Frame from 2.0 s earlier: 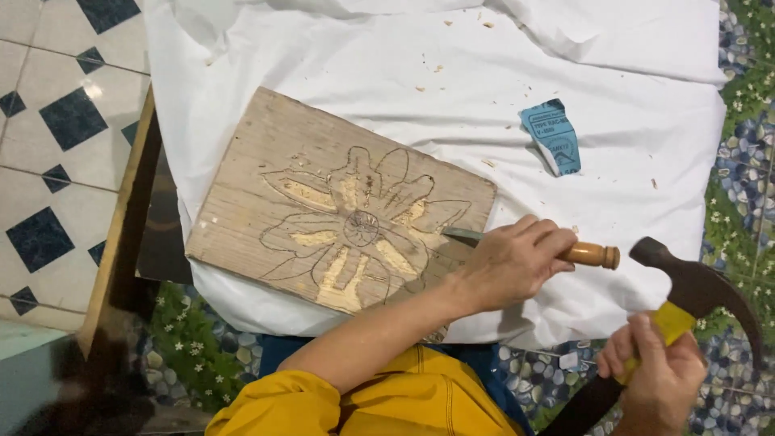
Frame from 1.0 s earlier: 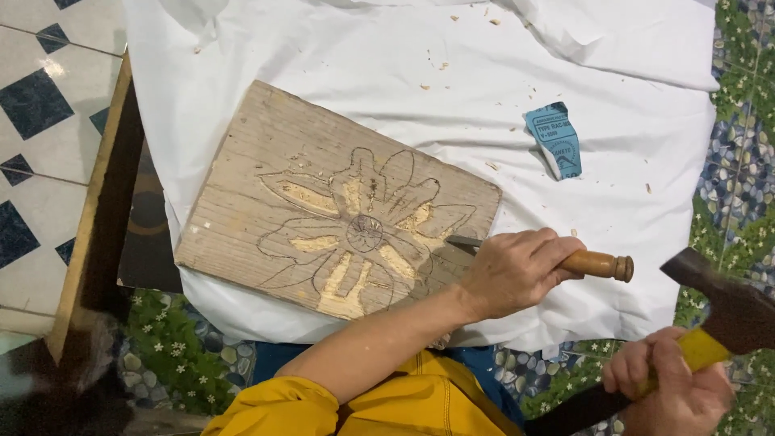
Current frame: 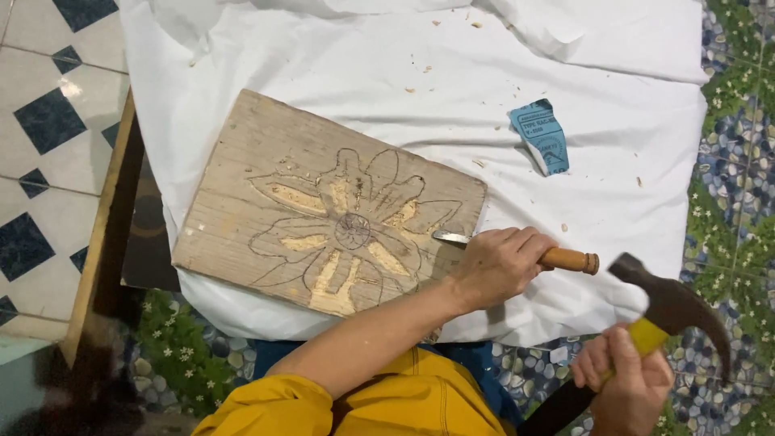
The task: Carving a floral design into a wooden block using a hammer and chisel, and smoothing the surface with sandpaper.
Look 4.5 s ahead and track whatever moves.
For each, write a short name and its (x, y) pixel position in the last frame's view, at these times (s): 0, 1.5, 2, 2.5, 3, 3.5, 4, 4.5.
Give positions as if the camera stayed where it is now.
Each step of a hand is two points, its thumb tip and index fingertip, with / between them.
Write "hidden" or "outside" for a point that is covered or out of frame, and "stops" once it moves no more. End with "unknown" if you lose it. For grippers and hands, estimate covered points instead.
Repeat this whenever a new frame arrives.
wood-handled chisel: (518, 249) (515, 254) (515, 249) (504, 247) (516, 254) (515, 248) (521, 240) (514, 227)
yellow and black claw hammer: (632, 348) (621, 346) (633, 342) (598, 330) (607, 332) (632, 341) (633, 339) (622, 332)
left hand: (540, 254)/(548, 244) (539, 251)/(544, 252) (532, 252)/(542, 245) (532, 249)/(528, 249) (535, 263)/(547, 257) (538, 260)/(552, 245) (553, 254)/(552, 233) (541, 244)/(537, 217)
right hand: (617, 333)/(609, 341) (608, 333)/(601, 330) (620, 325)/(620, 329) (587, 314)/(581, 314) (597, 317)/(592, 315) (616, 324)/(610, 329) (615, 320)/(615, 324) (607, 316)/(606, 317)

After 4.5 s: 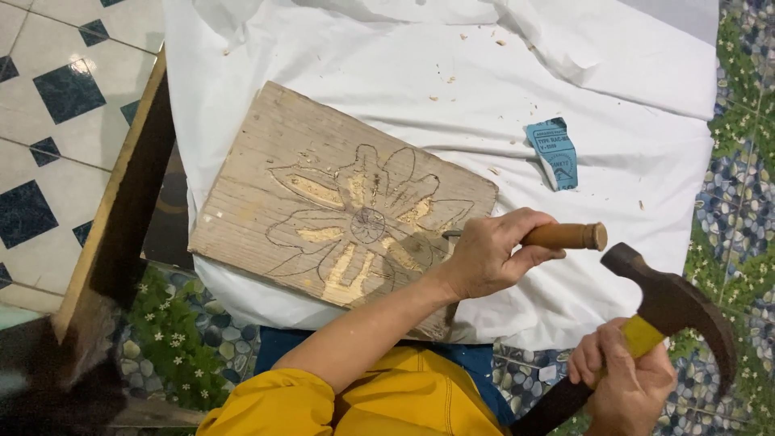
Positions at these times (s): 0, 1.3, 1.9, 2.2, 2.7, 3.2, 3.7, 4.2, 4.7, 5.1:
wood-handled chisel: (530, 235) (521, 252) (516, 253) (513, 251) (517, 251) (507, 247) (460, 182) (465, 149) (437, 162) (441, 170)
yellow and black claw hammer: (627, 346) (620, 364) (610, 362) (607, 362) (606, 359) (593, 338) (593, 340) (593, 341) (586, 338) (585, 336)
left hand: (556, 254)/(555, 226) (546, 262)/(553, 249) (530, 256)/(540, 253) (530, 256)/(540, 251) (540, 258)/(547, 253) (533, 254)/(533, 252) (486, 192)/(481, 167) (494, 151)/(479, 123) (459, 160)/(466, 148) (461, 173)/(468, 164)
right hand: (613, 329)/(612, 330) (608, 353)/(596, 363) (596, 343)/(594, 356) (595, 346)/(593, 352) (590, 342)/(588, 352) (576, 320)/(578, 330) (579, 322)/(581, 328) (579, 322)/(580, 324) (573, 321)/(571, 320) (572, 318)/(569, 318)

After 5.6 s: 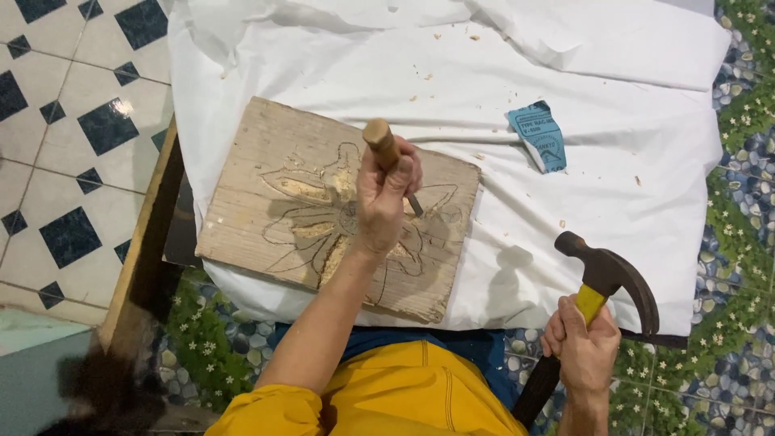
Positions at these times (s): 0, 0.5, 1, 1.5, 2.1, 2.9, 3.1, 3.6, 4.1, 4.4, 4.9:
wood-handled chisel: (395, 163) (401, 167) (405, 174) (402, 163) (389, 166) (389, 170) (384, 172) (367, 170) (388, 159) (414, 174) (423, 171)
yellow and black claw hammer: (581, 314) (577, 312) (569, 305) (564, 190) (454, 127) (459, 140) (448, 139) (412, 145) (525, 213) (541, 244) (542, 266)
left hand: (408, 159)/(415, 154) (418, 167)/(421, 156) (427, 176)/(427, 166) (425, 168)/(427, 159) (409, 164)/(411, 160) (409, 167)/(406, 161) (399, 165)/(400, 161) (359, 142)/(360, 147) (399, 145)/(399, 149) (438, 170)/(438, 170) (452, 168)/(447, 167)
right hand: (565, 300)/(564, 301) (562, 299)/(561, 297) (552, 295)/(551, 295) (523, 203)/(526, 193) (433, 146)/(450, 165) (434, 161)/(441, 156) (432, 163)/(433, 155) (407, 165)/(417, 158) (493, 194)/(505, 227) (521, 229)/(521, 245) (526, 250)/(522, 261)

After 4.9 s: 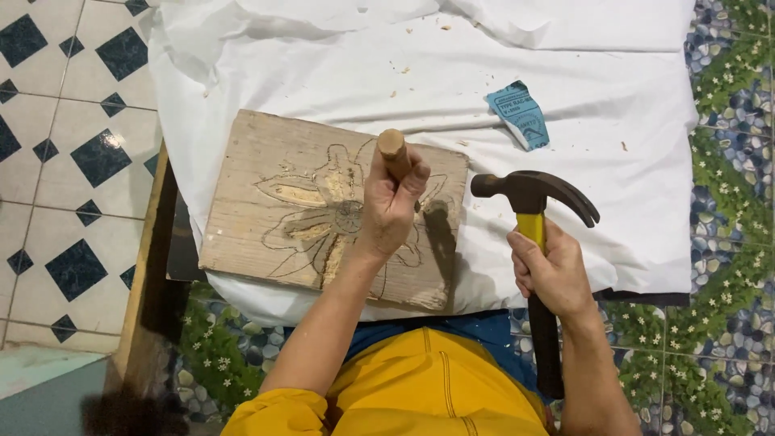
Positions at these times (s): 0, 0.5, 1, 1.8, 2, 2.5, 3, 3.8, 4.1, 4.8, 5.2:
wood-handled chisel: (400, 167) (405, 167) (372, 177) (368, 177) (386, 174) (451, 261) (373, 247) (351, 251) (360, 253) (323, 227) (329, 229)
yellow and black claw hammer: (533, 248) (532, 253) (528, 255) (535, 257) (531, 259) (550, 265) (532, 261) stops
left hand: (428, 161)/(424, 161) (430, 163)/(426, 163) (377, 158)/(380, 157) (387, 164)/(383, 163) (411, 177)/(409, 165) (489, 243)/(513, 244) (407, 243)/(398, 231) (399, 254)/(395, 224) (400, 264)/(409, 220) (390, 221)/(369, 204) (393, 231)/(385, 209)
right hand: (516, 234)/(513, 245) (515, 237)/(513, 247) (510, 240)/(507, 248) (516, 242)/(515, 253) (513, 245)/(512, 254) (540, 253)/(534, 255) (520, 250)/(515, 251) stops

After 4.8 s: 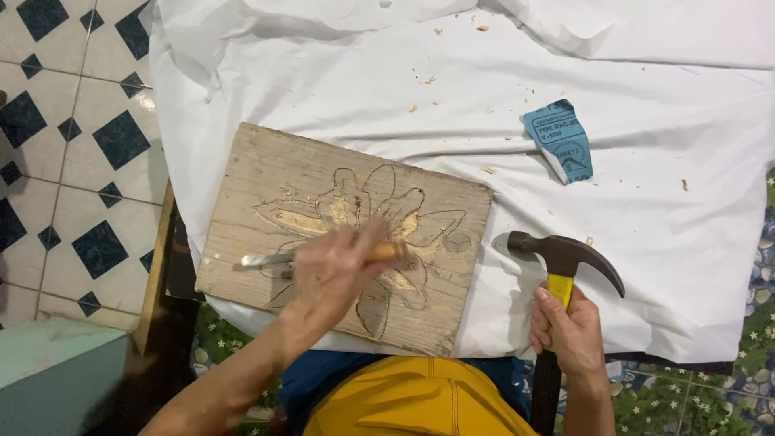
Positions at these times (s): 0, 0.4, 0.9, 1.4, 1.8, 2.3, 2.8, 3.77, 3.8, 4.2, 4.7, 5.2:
wood-handled chisel: (327, 256) (333, 258) (352, 235) (393, 251) (383, 265) (377, 265) (369, 266) (227, 195) (231, 196) (234, 176) (210, 107) (221, 70)
yellow and black claw hammer: (557, 306) (559, 307) (563, 309) (562, 312) (565, 314) (566, 314) (566, 313) (561, 294) (560, 297) (557, 306) (611, 263) (607, 270)
wooden block with flower carving: (345, 239) (345, 239) (345, 239) (345, 239) (345, 239) (345, 239) (345, 239) (344, 217) (349, 219) (359, 212) (368, 218) (368, 218)
white cloth sheet: (442, 145) (442, 145) (442, 145) (442, 145) (442, 145) (442, 145) (442, 145) (442, 145) (442, 145) (442, 145) (432, 107) (456, 96)
left hand: (401, 253)/(379, 232) (404, 263)/(396, 238) (390, 226)/(394, 222) (433, 261)/(450, 240) (423, 283)/(442, 236) (417, 276)/(428, 247) (410, 281)/(428, 243) (259, 191)/(228, 175) (262, 193)/(232, 178) (267, 173)/(237, 163) (250, 89)/(206, 55) (236, 67)/(224, 65)
right hand: (542, 293)/(536, 288) (543, 291)/(539, 288) (544, 291)/(540, 291) (542, 290)/(540, 289) (542, 290)/(541, 289) (544, 289)/(543, 287) (545, 286)/(544, 285) (552, 261)/(555, 255) (551, 263)/(555, 257) (550, 274)/(556, 272) (589, 243)/(604, 241) (589, 22)/(600, 27)

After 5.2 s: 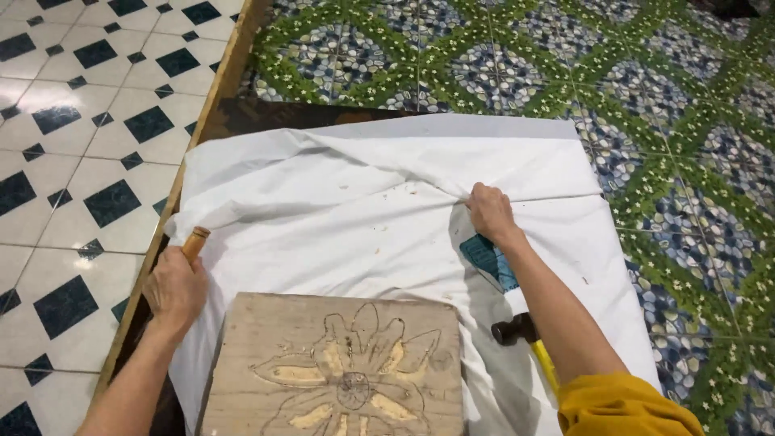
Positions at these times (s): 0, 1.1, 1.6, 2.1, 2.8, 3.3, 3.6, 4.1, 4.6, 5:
wood-handled chisel: (179, 266) (183, 399) (201, 384) (351, 252) (358, 254) stops
wooden block with flower carving: (337, 381) (330, 374) (349, 350) (355, 327) (363, 333) stops
blue sandpaper piece: (487, 259) (487, 259) (472, 259) (488, 217) (459, 303) (435, 328) (440, 322) (445, 319) (441, 333) (459, 315)
white cloth sheet: (394, 259) (374, 246) stops
left hand: (195, 261)/(183, 262) (218, 386)/(205, 408) (231, 379)/(215, 365) (383, 241)/(378, 225) (392, 243)/(376, 235) (392, 245)/(376, 236) (395, 245)/(380, 236) (395, 244)/(382, 238) (391, 244)/(383, 230) (391, 244)/(383, 231)
right hand: (469, 200)/(477, 203) (450, 359)/(458, 349) (486, 257)/(492, 246) (499, 228)/(489, 212) (469, 301)/(447, 291) (436, 322)/(428, 315) (443, 312)/(434, 307) (451, 311)/(438, 307) (444, 329)/(429, 326) (463, 314)/(447, 304)

